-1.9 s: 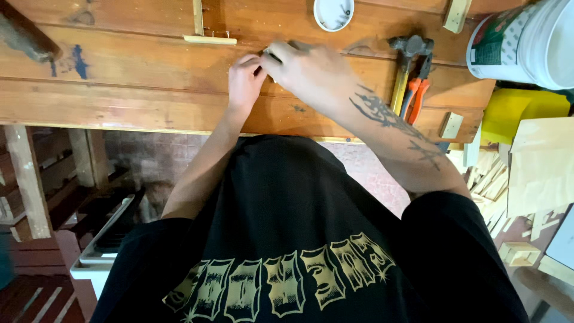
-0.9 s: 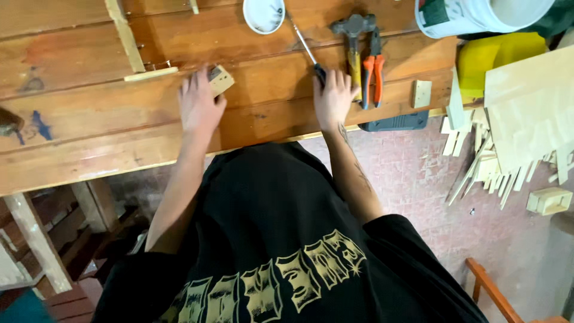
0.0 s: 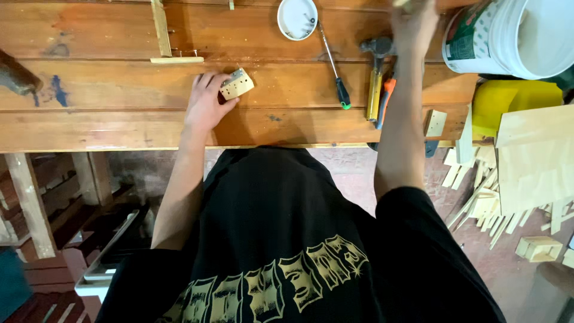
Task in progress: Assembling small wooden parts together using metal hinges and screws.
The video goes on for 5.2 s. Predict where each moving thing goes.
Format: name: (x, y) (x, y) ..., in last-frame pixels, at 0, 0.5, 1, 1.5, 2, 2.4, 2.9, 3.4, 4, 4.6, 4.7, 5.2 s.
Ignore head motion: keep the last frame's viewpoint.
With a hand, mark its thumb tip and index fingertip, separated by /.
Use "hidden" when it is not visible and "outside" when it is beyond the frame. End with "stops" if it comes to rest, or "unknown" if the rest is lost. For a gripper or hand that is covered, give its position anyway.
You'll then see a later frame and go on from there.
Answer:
short wooden block with metal bracket: (237, 84) (220, 100) (231, 88) (239, 90) (239, 66) (247, 58) (246, 64) stops
longer drilled wooden block: (404, 4) (259, 87) (258, 87) (256, 89) (248, 88) stops
left hand: (236, 99)/(229, 78) (222, 112)/(216, 87) (232, 100)/(234, 76) (244, 107)/(245, 76) (247, 91)/(238, 89) (246, 90)/(247, 75) (250, 91)/(237, 81) (248, 89)/(246, 76) (249, 89)/(249, 78) (245, 92)/(254, 84) (247, 91)/(254, 83) (250, 92)/(255, 84)
right hand: (396, 16)/(411, 3) (272, 97)/(265, 67) (265, 79)/(263, 71) (267, 82)/(261, 75) (261, 89)/(259, 84) (257, 84)/(257, 75) (260, 88)/(256, 74) (262, 89)/(253, 77) (260, 90)/(255, 82) (265, 83)/(257, 78) (265, 83)/(258, 78) (277, 67)/(274, 61)

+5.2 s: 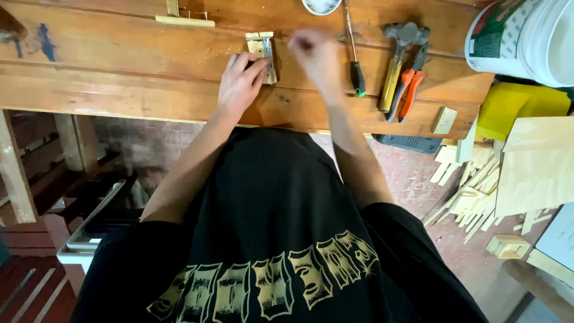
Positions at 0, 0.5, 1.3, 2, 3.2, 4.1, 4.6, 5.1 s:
screwdriver with black and green handle: (352, 51) (352, 51) (352, 51) (352, 51) (368, 60) (293, 60) (282, 49) (284, 46)
small metal screw: hidden hidden (283, 64) (274, 59) stops
left hand: (262, 67)/(269, 59) (276, 80)/(270, 58) (277, 87)/(269, 58) (278, 83)/(270, 53) (273, 59)/(270, 57) stops
right hand: (294, 42)/(292, 35) outside (284, 66)/(282, 66) (278, 63)/(275, 62) (368, 76)/(384, 65) (299, 60)/(308, 47) (288, 53)/(291, 26) (265, 65)/(282, 44)

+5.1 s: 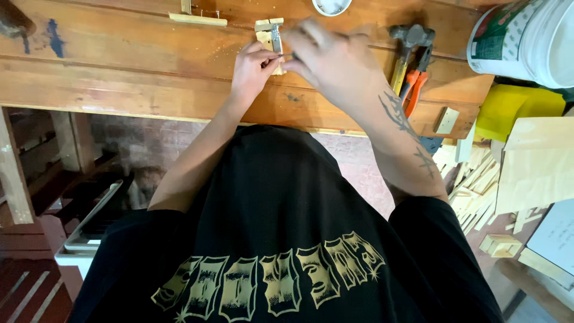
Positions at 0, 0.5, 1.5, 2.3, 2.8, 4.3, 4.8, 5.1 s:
screwdriver with black and green handle: (303, 42) (304, 39) (300, 34) (305, 38) (308, 41) hidden (349, 61) (336, 54)
right hand: (282, 61)/(301, 40) (288, 40)/(314, 24) (321, 34)/(306, 29) (313, 57)/(303, 59) (307, 50)/(314, 39) (325, 50)/(312, 55) (351, 82)/(358, 77) (339, 65)/(345, 51)

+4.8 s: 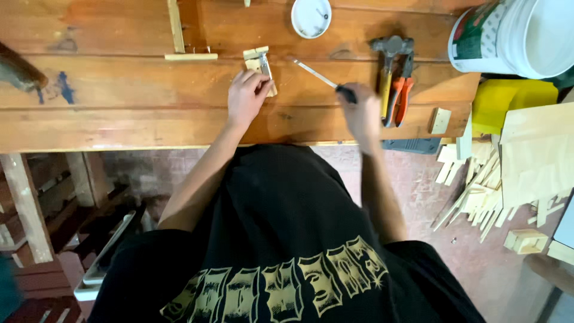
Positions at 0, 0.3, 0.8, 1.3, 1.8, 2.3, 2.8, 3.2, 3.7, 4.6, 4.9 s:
screwdriver with black and green handle: (326, 81) (315, 75) (313, 81) (313, 81) (313, 81) (313, 81) (313, 81) (313, 81) (313, 81) (288, 63) (286, 64)
left hand: (276, 82)/(271, 80) (272, 86)/(270, 77) (272, 93)/(267, 76) (272, 94)/(264, 74) (271, 93)/(264, 75) (270, 93)/(264, 73) (259, 77)/(256, 66) (264, 71)/(263, 66) stops
right hand: (336, 97)/(342, 92) (323, 83)/(327, 69) (327, 22)/(320, 25) (277, 70)/(267, 68) (272, 71)/(270, 69) (268, 69)/(270, 69) (267, 69)/(277, 54) (267, 68)/(278, 59) (306, 84)/(318, 70) (293, 61)/(298, 46) (293, 63)/(298, 51)

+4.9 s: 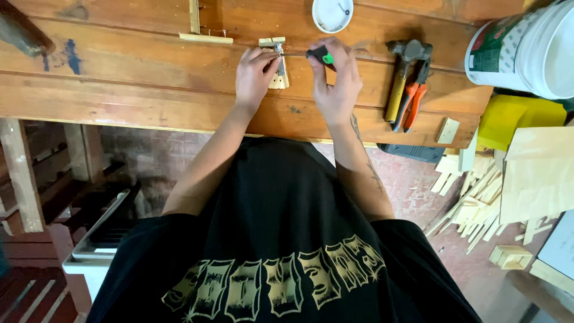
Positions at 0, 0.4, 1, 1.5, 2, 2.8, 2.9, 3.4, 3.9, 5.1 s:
screwdriver with black and green handle: (308, 55) (298, 50) (292, 41) (305, 41) (297, 42) hidden hidden hidden hidden (364, 77)
short wooden block with metal bracket: (272, 41) (272, 41) (271, 41) (272, 41) (272, 41) (269, 43) (268, 42) (270, 43) (271, 42) (293, 15)
left hand: (278, 58)/(279, 56) (278, 58)/(278, 56) (279, 59)/(278, 58) (279, 58)/(277, 53) (279, 58)/(279, 55) (277, 59)/(278, 57) (277, 59)/(278, 57) (279, 59)/(277, 58) (280, 60)/(279, 58) (295, 49)/(297, 17)
right hand: (314, 55)/(321, 43) (307, 50)/(316, 32) (289, 47)/(307, 32) (296, 38)/(311, 27) (295, 47)/(311, 31) (272, 42)/(307, 47) (278, 42)/(306, 43) (295, 40)/(307, 42) (304, 53)/(299, 55) (362, 92)/(373, 85)

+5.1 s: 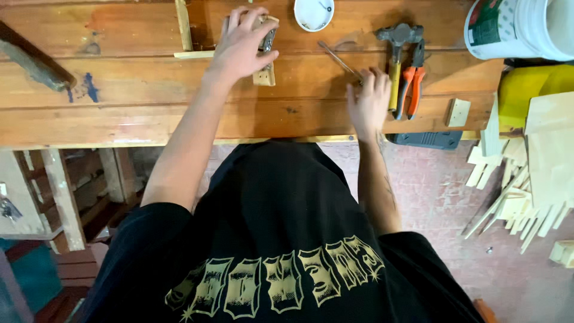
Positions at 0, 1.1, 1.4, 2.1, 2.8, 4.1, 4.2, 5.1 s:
short wooden block with metal bracket: (269, 22) (259, 68) (254, 64) (251, 57) (249, 56) (249, 54) (249, 55) (242, 50)
longer drilled wooden block: (264, 66) (271, 38) (263, 35) (264, 29) (264, 27) (263, 24) (263, 26) (255, 24)
left hand: (276, 53)/(273, 23) (256, 74)/(237, 67) (230, 74)/(237, 62) (226, 62)/(226, 48) (196, 70)/(208, 52) (223, 58)/(213, 47) (221, 59)/(210, 45) (227, 169)/(230, 170)
right hand: (352, 85)/(361, 77) (257, 26)/(252, 10) (251, 49)/(256, 12) (255, 61)/(248, 34) (245, 56)/(247, 29) (242, 58)/(242, 21) (242, 59)/(242, 18) (337, 155)/(337, 159)

